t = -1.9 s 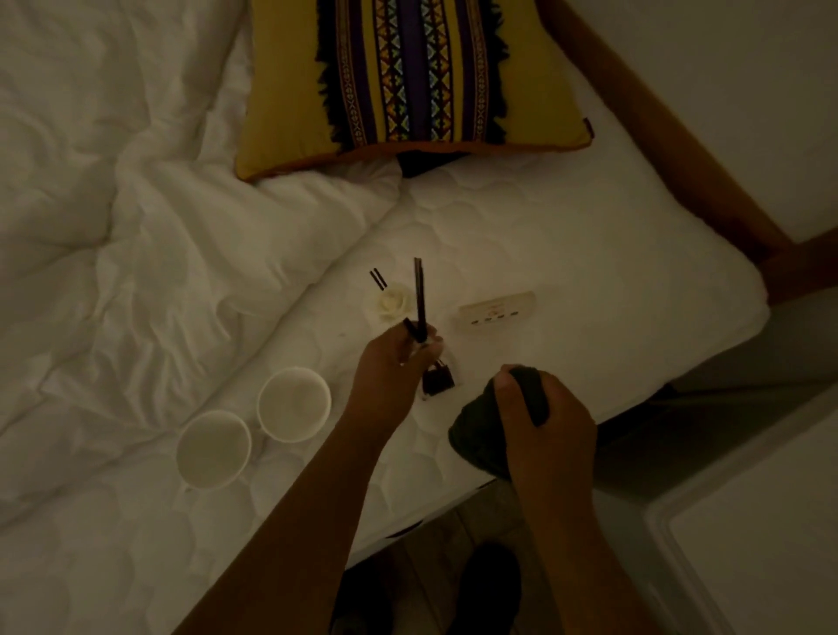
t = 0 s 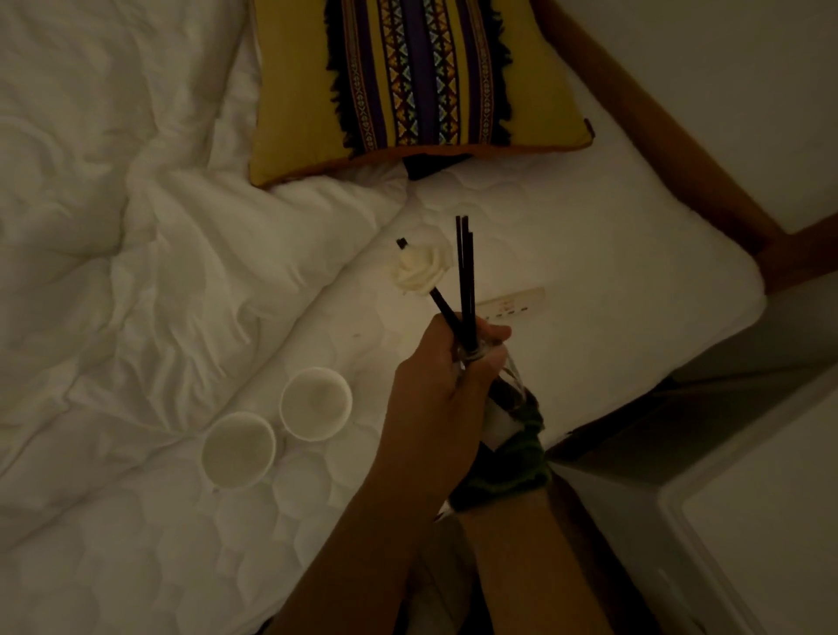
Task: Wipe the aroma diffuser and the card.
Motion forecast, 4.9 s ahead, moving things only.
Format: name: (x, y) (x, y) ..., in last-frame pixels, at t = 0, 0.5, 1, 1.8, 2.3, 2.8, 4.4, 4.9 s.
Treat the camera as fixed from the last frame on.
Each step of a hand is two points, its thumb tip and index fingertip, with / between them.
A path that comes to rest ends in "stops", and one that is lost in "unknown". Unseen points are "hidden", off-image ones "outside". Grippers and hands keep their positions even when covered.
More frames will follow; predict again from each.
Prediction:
reed aroma diffuser with white flower: (477, 360) (452, 376) (422, 337) (403, 363) stops
small white sign card: (512, 306) (512, 306) (512, 306) (512, 306) (513, 308) (693, 423) (521, 323) (499, 327)
dark green rag: hidden hidden (473, 459) (540, 433) (581, 410) (583, 394) (602, 433) (582, 443)
left hand: (498, 341)/(505, 329) (474, 365)/(482, 344) (442, 333)/(437, 309) (447, 406)/(399, 392) (493, 321)/(481, 306) (586, 430)/(604, 428) (505, 335)/(503, 324) (513, 351)/(475, 313)

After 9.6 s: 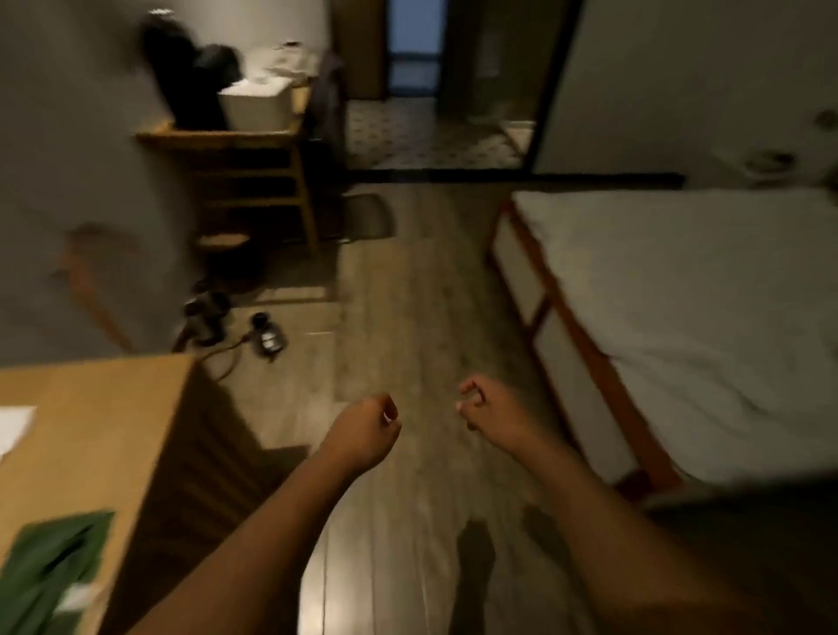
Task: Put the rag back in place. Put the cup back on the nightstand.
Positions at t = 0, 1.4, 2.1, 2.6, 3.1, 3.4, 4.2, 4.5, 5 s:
left hand: (400, 417)/(395, 414) outside outside outside outside outside outside outside outside
right hand: (460, 410)/(461, 401) outside outside outside outside outside outside outside outside

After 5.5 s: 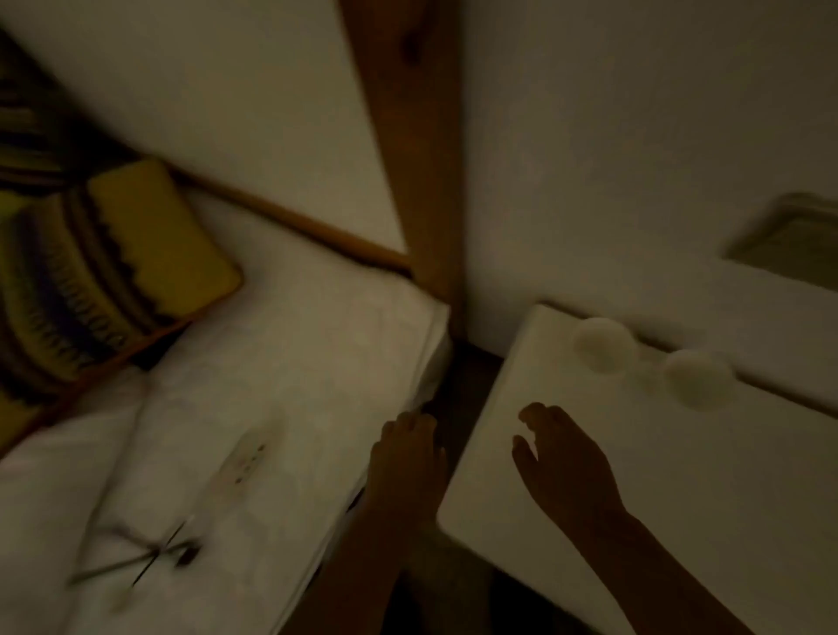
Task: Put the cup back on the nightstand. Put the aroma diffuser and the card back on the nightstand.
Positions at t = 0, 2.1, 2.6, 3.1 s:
reed aroma diffuser with white flower: (168, 551) (691, 509) (768, 463) (754, 421)
small white sign card: (244, 467) (796, 571) outside (837, 464)
left hand: (439, 438)/(432, 417) (699, 541)/(708, 496) (762, 479)/(816, 456) (756, 444)/(738, 403)
right hand: (514, 435)/(518, 409) (793, 581)/(815, 583) (832, 507)/outside (826, 466)/outside

